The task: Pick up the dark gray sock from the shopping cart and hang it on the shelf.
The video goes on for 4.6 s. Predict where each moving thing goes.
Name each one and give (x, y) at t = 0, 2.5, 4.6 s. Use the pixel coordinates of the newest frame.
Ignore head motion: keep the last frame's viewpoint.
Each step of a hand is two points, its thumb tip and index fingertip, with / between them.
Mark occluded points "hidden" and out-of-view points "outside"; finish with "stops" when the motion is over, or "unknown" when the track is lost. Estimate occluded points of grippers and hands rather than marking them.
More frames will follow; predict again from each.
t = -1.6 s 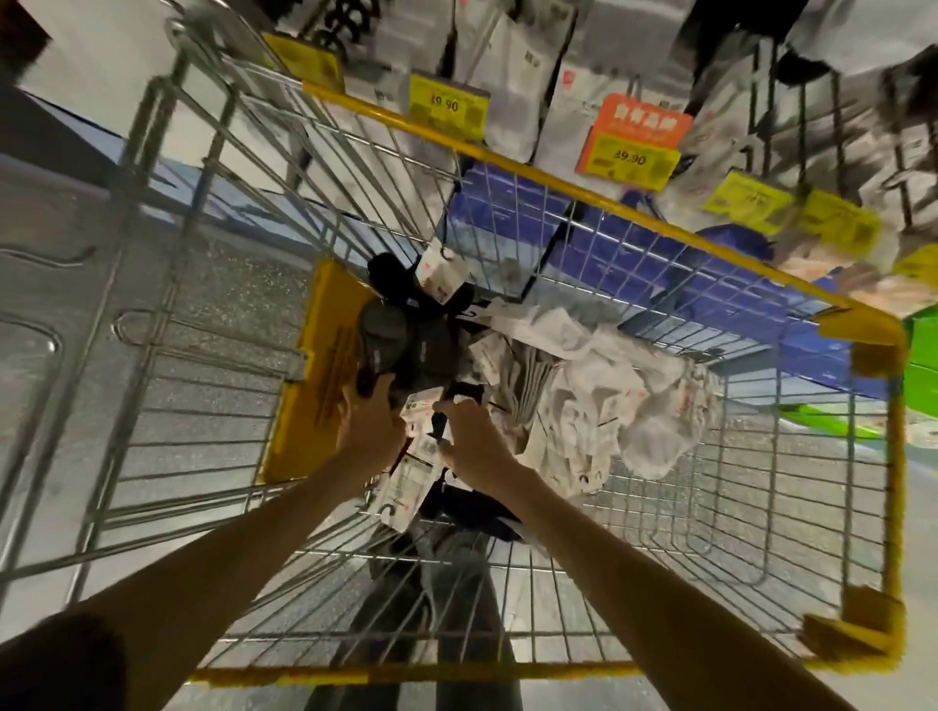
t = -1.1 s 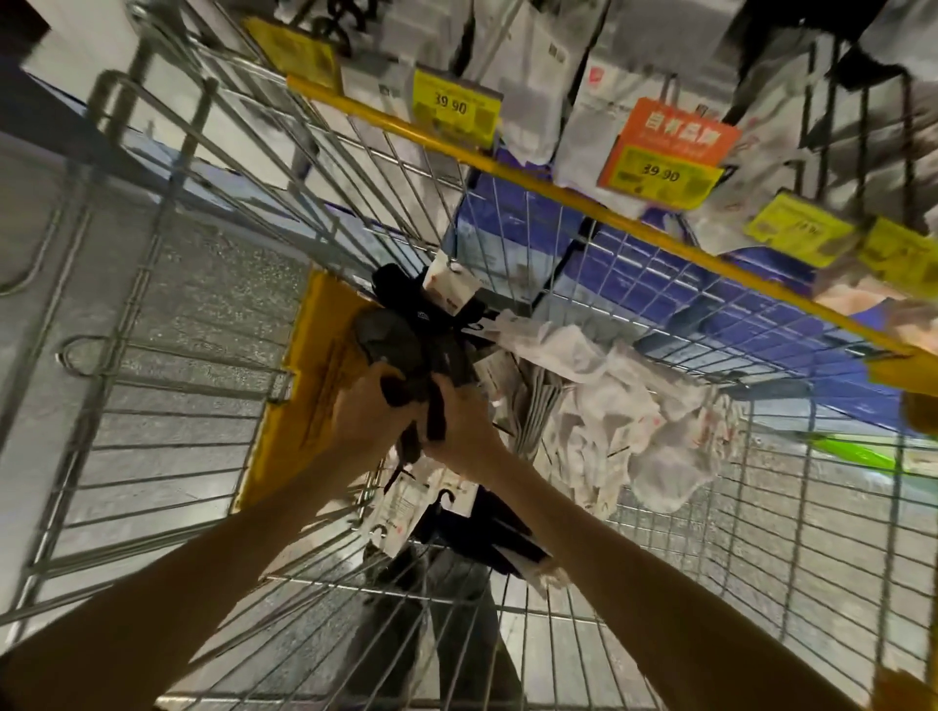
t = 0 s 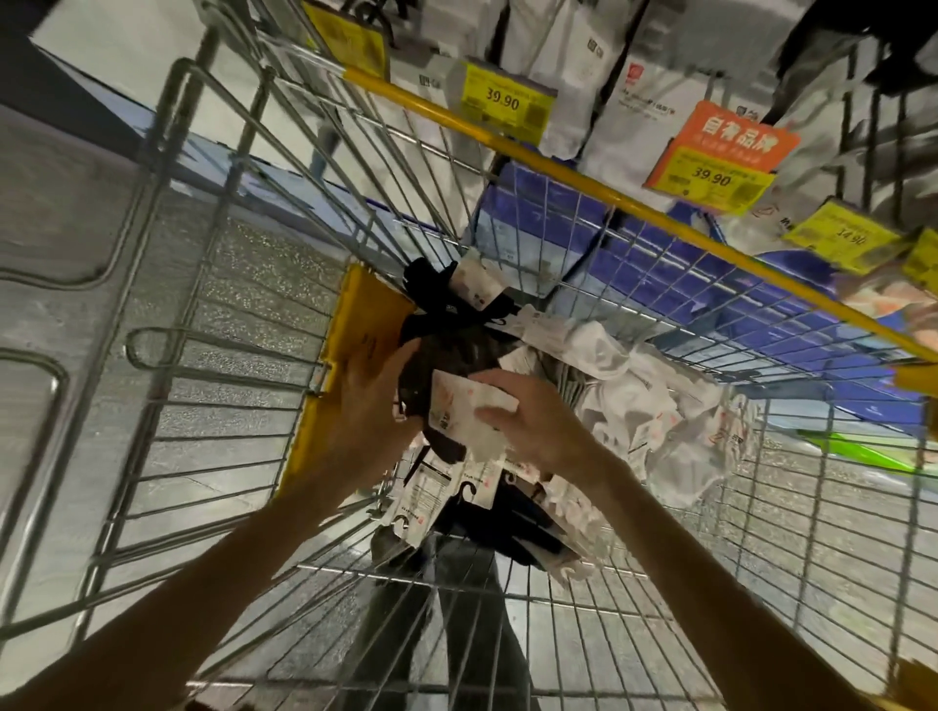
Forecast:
light gray sock pair: hidden (433, 495) (691, 635)
dark gray sock pair: (451, 378) (398, 493) (410, 453)
left hand: (430, 415)/(415, 335) (456, 412)/(460, 443) (381, 246)/(416, 322)
right hand: (475, 409)/(468, 377) (461, 474)/(441, 418) unknown

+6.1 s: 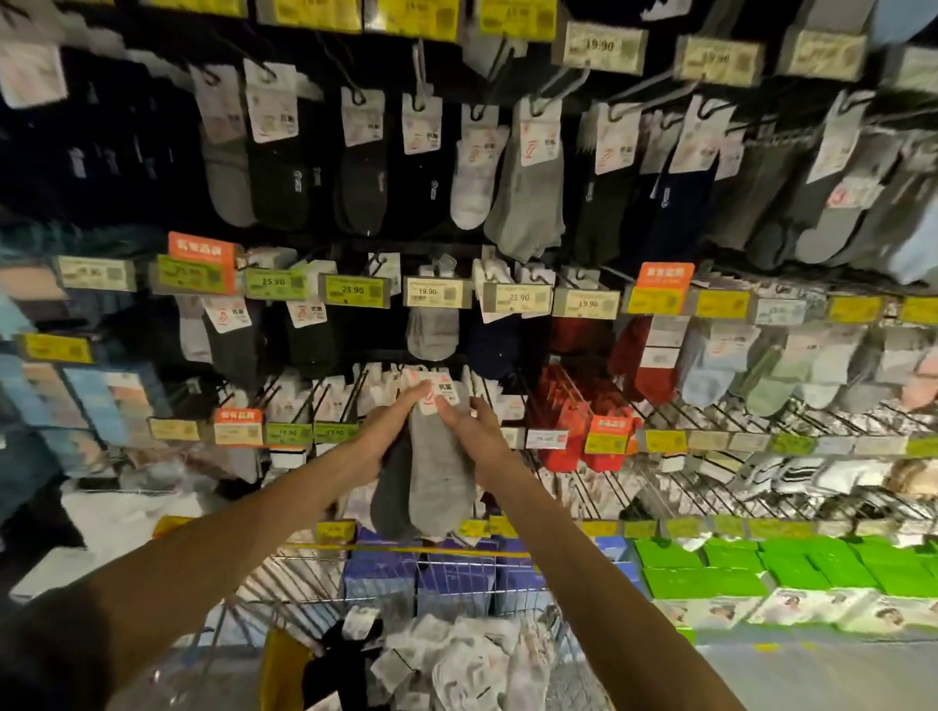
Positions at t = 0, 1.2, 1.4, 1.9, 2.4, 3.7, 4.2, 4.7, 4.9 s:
light gray sock pair: (440, 469) (434, 365) (408, 354) (385, 329) (414, 333) (417, 313) (409, 296) (402, 280) (402, 280)
dark gray sock pair: (393, 484) (410, 438) (391, 436) (370, 412) (381, 412) (377, 382) stops
left hand: (440, 385)/(442, 411) (415, 356)/(441, 380) (412, 350)/(430, 376) (373, 340)/(390, 353) (402, 334)/(417, 347) (366, 324)/(377, 338) (374, 330)/(383, 337) (369, 331)/(379, 334) (364, 329)/(379, 340)
right hand: (437, 400)/(453, 400) (437, 341)/(438, 345) (432, 326)/(429, 326) (434, 312)/(433, 299) (441, 310)/(439, 297) (438, 318)/(435, 309) unknown

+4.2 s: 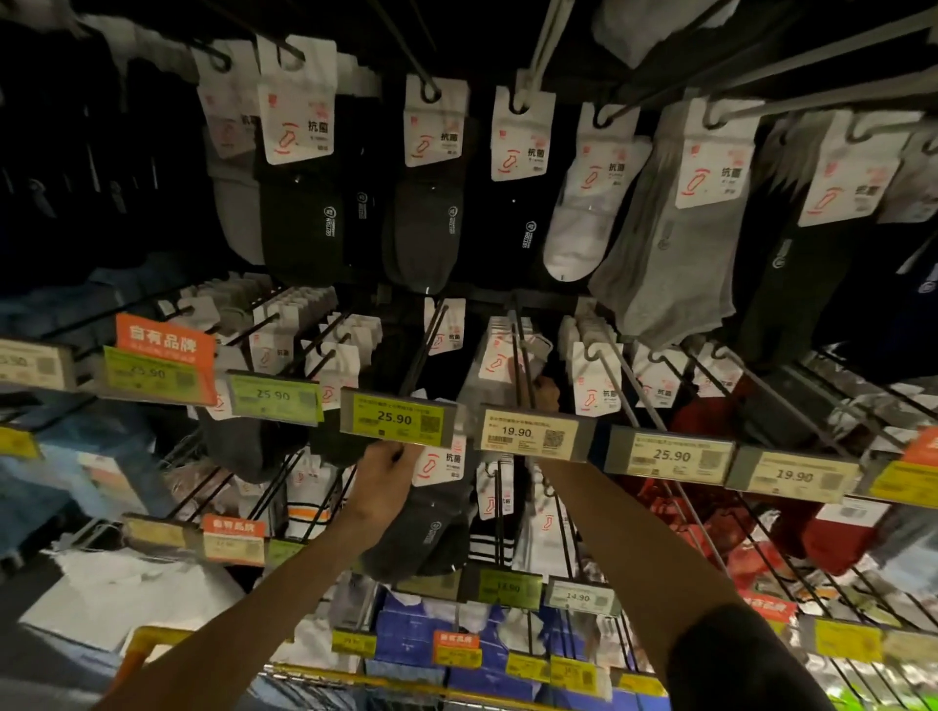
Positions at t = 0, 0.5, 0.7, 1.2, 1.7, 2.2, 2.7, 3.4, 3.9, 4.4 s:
light gray sock pair: (493, 426) (495, 390) stops
dark gray sock pair: (429, 513) (420, 517) (420, 531) (362, 614) (272, 622) (346, 296) (352, 299) (387, 219) (412, 180) hidden
dark gray sock pair: hidden hidden hidden (330, 628) (247, 591) (323, 351) (318, 356) (325, 299) (343, 285) (392, 288)
left hand: (422, 439)/(435, 451) (415, 446)/(430, 456) (408, 450)/(428, 467) (349, 519)/(377, 541) (226, 517)/(258, 546) (289, 82)/(317, 185) (297, 135)/(324, 191) (299, 127)/(298, 176) (321, 155)/(295, 194) (379, 122)/(337, 160)

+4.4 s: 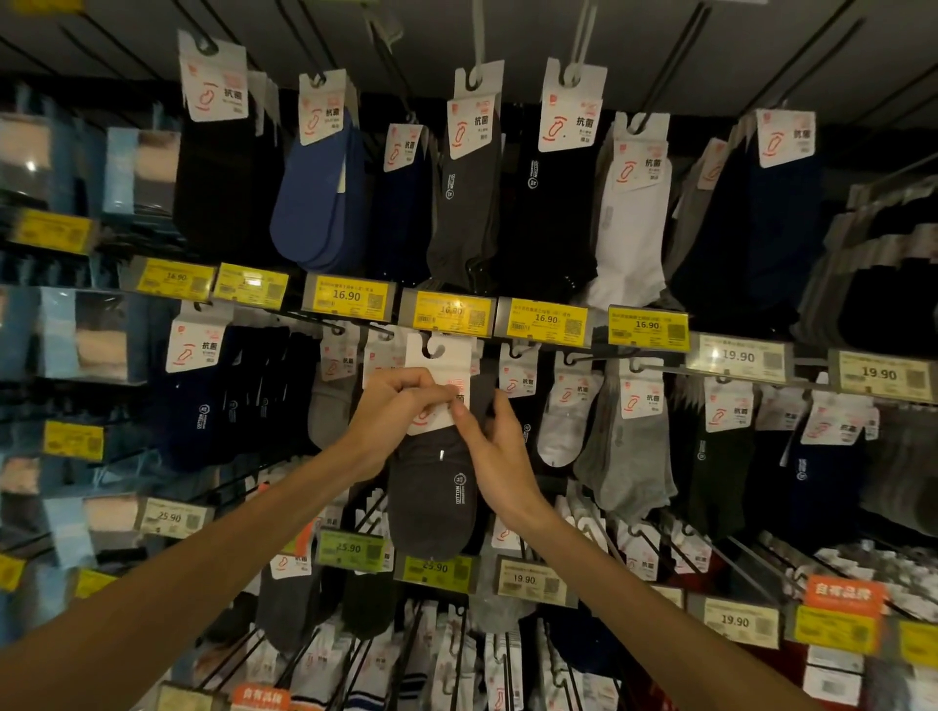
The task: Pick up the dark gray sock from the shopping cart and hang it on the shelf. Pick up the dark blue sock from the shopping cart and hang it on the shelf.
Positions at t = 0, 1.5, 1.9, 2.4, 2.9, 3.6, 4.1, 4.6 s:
dark gray sock pair: (435, 469) (451, 391) (443, 436) (458, 396) (458, 396) hidden hidden hidden
left hand: (454, 390)/(437, 409) (435, 415)/(450, 373) (459, 397)/(467, 357) (449, 454)/(459, 402) (420, 644)/(439, 586) outside outside outside
right hand: (455, 403)/(458, 383) (451, 432)/(455, 385) (460, 415)/(461, 365) (454, 465)/(454, 407) (448, 658)/(436, 610) outside outside outside

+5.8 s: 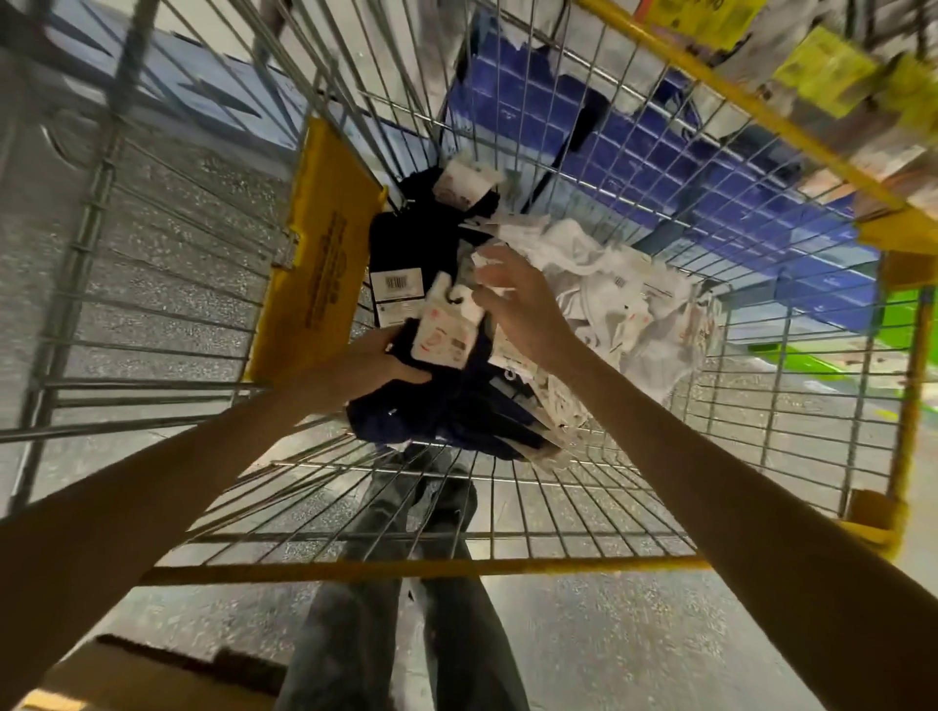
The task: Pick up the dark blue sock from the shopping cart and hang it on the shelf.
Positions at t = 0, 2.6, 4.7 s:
dark blue sock pair: (415, 386) (392, 378) (406, 328)
black sock pair: (476, 403) (520, 242) (452, 372)
left hand: (431, 383)/(438, 343) (402, 341)/(403, 342) (435, 257)/(444, 279)
right hand: (479, 298)/(475, 266) (544, 281)/(565, 248) (431, 336)/(482, 268)

